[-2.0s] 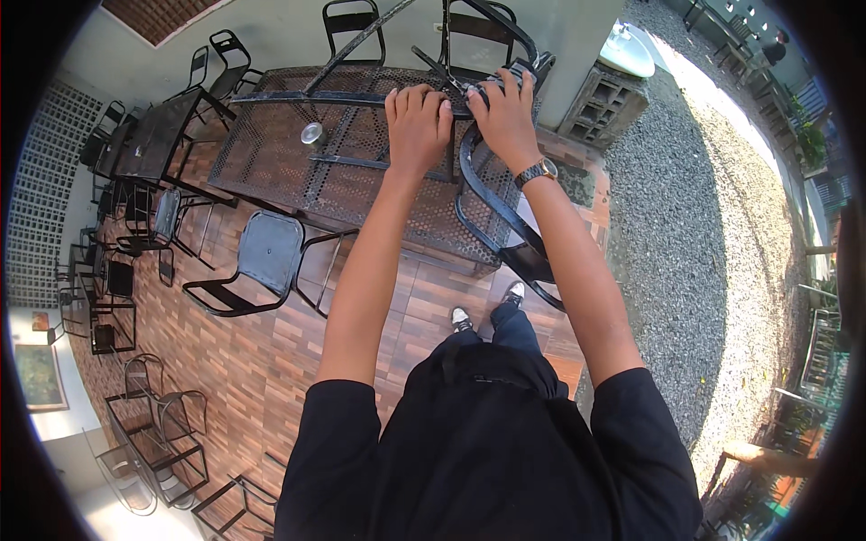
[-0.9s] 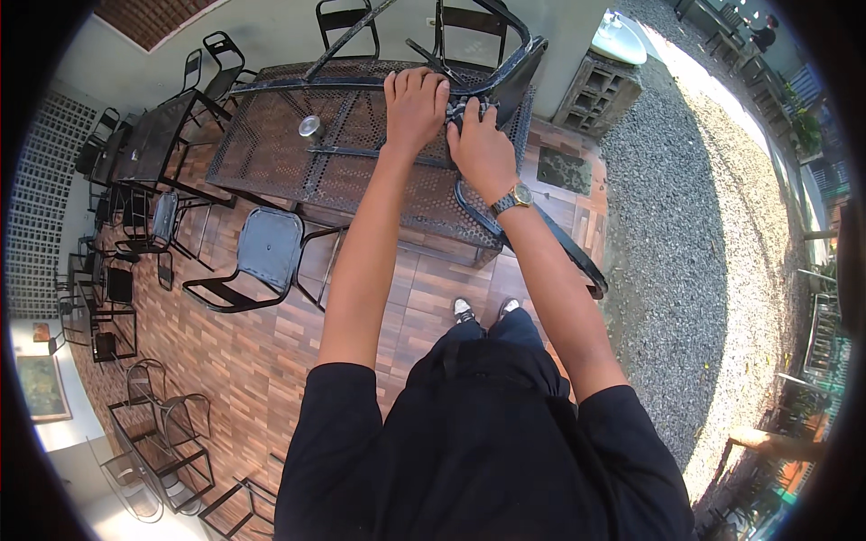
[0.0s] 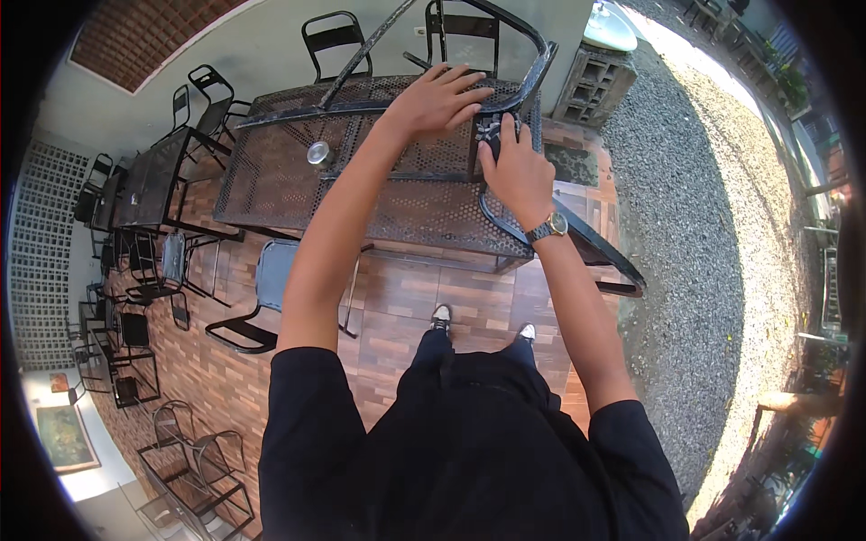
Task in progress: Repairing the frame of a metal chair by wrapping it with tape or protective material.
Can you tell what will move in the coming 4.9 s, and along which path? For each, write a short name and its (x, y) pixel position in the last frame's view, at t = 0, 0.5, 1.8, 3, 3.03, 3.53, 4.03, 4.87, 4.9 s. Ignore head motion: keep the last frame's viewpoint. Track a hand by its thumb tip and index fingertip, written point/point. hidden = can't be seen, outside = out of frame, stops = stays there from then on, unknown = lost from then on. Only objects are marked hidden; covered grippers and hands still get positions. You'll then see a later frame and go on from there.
black metal chair: (471, 133) (482, 145) (483, 153) (484, 153) (484, 154) (483, 154) (482, 155) (487, 149) (488, 150)
black and grey checkered cloth: (494, 133) (514, 131) (518, 125) (516, 126) (515, 126) (515, 127) (510, 130) (510, 166) (512, 166)
left hand: (472, 107)/(487, 85) (495, 116)/(525, 103) stops
right hand: (484, 145)/(510, 115) (502, 138)/(533, 119) (504, 132)/(534, 112) (505, 132)/(536, 112) (504, 135)/(533, 114) (506, 138)/(531, 117) (503, 145)/(526, 117) (505, 177)/(507, 146) (507, 181)/(508, 150)

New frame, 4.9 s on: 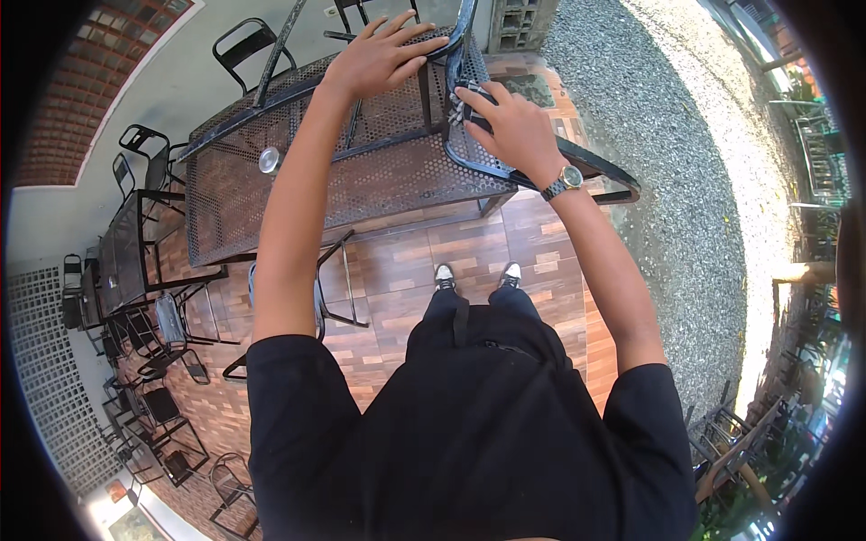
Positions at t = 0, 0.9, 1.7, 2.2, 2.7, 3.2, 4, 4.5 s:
black metal chair: (440, 95) (431, 69) (435, 91) (437, 91) (440, 93) (435, 78) (454, 63) (454, 69)
black and grey checkered cloth: (470, 103) (430, 81) (461, 94) (452, 76) (472, 95) (517, 108) (468, 92) (473, 92)
left hand: (418, 54)/(445, 37) (414, 73)/(419, 39) (422, 75)/(432, 42) (422, 76)/(437, 41) (426, 80)/(443, 43) (507, 97)/(512, 85) (509, 104)/(492, 92) (512, 119)/(498, 98)
right hand: (469, 119)/(461, 88) (428, 97)/(436, 62) (457, 108)/(456, 73) (447, 90)/(453, 61) (466, 112)/(465, 79) (535, 101)/(528, 90) (538, 144)/(543, 119) (547, 144)/(540, 121)

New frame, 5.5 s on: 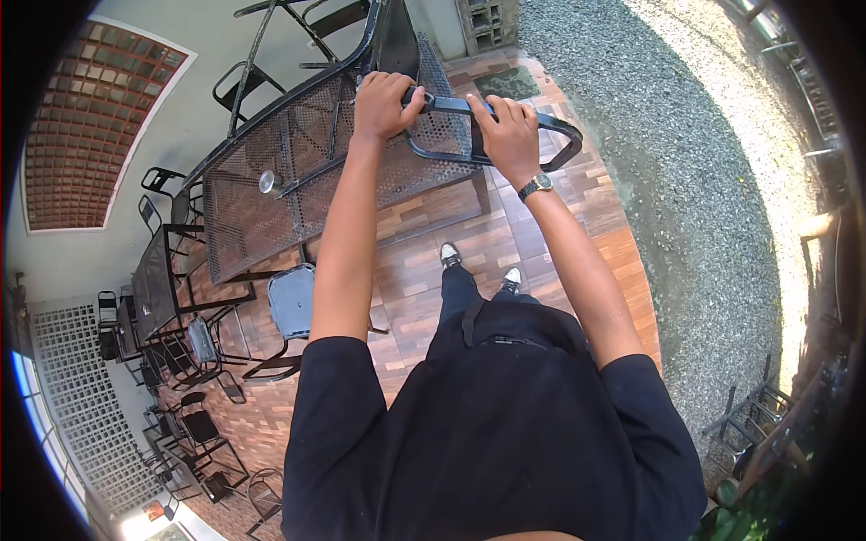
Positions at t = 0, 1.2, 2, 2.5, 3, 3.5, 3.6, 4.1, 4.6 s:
black and grey checkered cloth: (392, 89) (420, 96) (440, 104) (428, 99) (437, 101) (443, 104) (452, 102) (459, 104) (511, 108)
left hand: (420, 89)/(412, 87) (461, 101)/(451, 86) (452, 120)/(450, 88) (440, 116)/(435, 86) (451, 116)/(446, 85) (453, 121)/(448, 91) (461, 118)/(456, 87) (471, 121)/(463, 86) (500, 104)/(519, 76)
right hand: (486, 119)/(469, 97) (485, 119)/(469, 96) (490, 117)/(473, 96) (492, 116)/(473, 94) (484, 113)/(464, 94) (479, 116)/(465, 95) (477, 111)/(477, 82) (484, 117)/(483, 81) (534, 125)/(521, 99)

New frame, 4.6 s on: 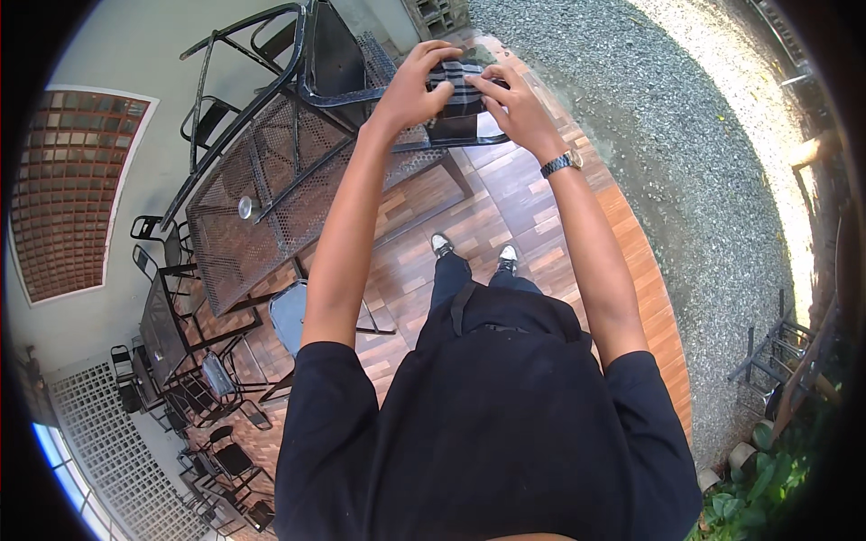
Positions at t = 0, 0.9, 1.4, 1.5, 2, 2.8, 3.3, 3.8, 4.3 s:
black metal chair: (327, 74) (332, 81) (355, 89) (354, 91) (359, 95) stops
black and grey checkered cloth: (457, 87) (548, 80) (505, 82) (499, 81) (492, 89) (496, 90) (498, 91) (501, 94) (501, 103)
left hand: (444, 84)/(458, 53) (473, 82)/(469, 76) (460, 91)/(456, 88) (457, 96)/(455, 90) (460, 100)/(447, 86) stops
right hand: (485, 98)/(466, 75) (550, 78)/(562, 68) (504, 96)/(506, 71) (500, 98)/(499, 71) (494, 104)/(495, 79) (495, 105)/(496, 78) (498, 108)/(500, 82) (498, 108)/(503, 86) (498, 117)/(505, 96)

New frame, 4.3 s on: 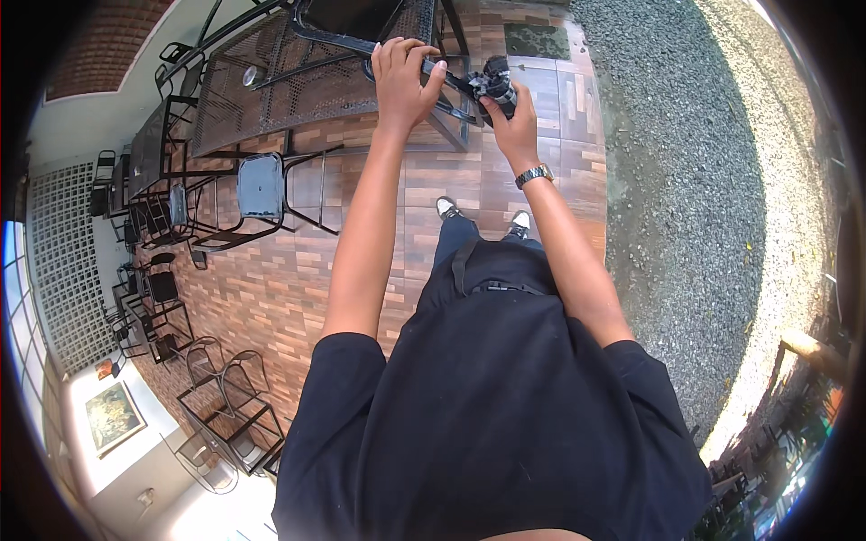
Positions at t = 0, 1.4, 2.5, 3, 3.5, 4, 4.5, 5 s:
black and grey checkered cloth: (492, 87) (493, 107) (488, 85) (475, 76) (471, 71) (462, 65) (464, 63) (448, 46)
left hand: (442, 65)/(437, 51) (450, 77)/(436, 58) (444, 71)/(440, 59) (415, 69)/(417, 44) (420, 69)/(418, 44) (424, 69)/(425, 44) (417, 69)/(422, 43) (400, 56)/(407, 36)
right hand: (479, 98)/(503, 81) (478, 104)/(484, 108) (470, 98)/(495, 83) (462, 90)/(483, 66) (458, 86)/(478, 61) (454, 80)/(473, 54) (454, 79)/(478, 53) (438, 57)/(458, 36)

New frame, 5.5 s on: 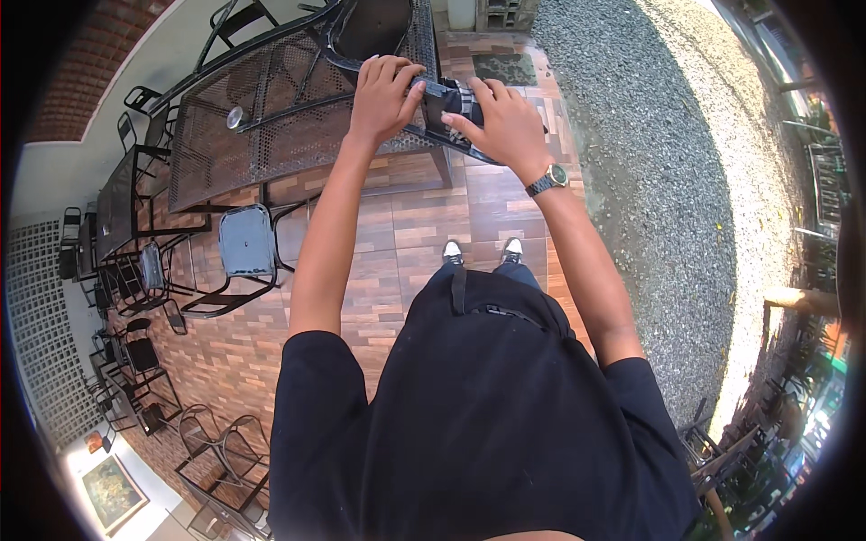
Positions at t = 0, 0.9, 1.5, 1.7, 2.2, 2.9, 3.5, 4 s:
black and grey checkered cloth: (464, 104) (462, 105) (475, 103) (458, 103) (463, 99) (439, 95) (427, 99) (459, 111)
left hand: (422, 83)/(422, 68) (429, 82)/(425, 72) (429, 82)/(426, 72) (432, 84)/(428, 73) (432, 84)/(428, 72) (411, 79)/(419, 70) (405, 79)/(384, 54) (389, 73)/(371, 49)
right hand: (449, 117)/(473, 80) (457, 97)/(480, 92) (468, 100)/(488, 91) (454, 93)/(474, 84) (463, 115)/(467, 82) (445, 112)/(449, 82) (434, 113)/(424, 82) (464, 124)/(443, 95)

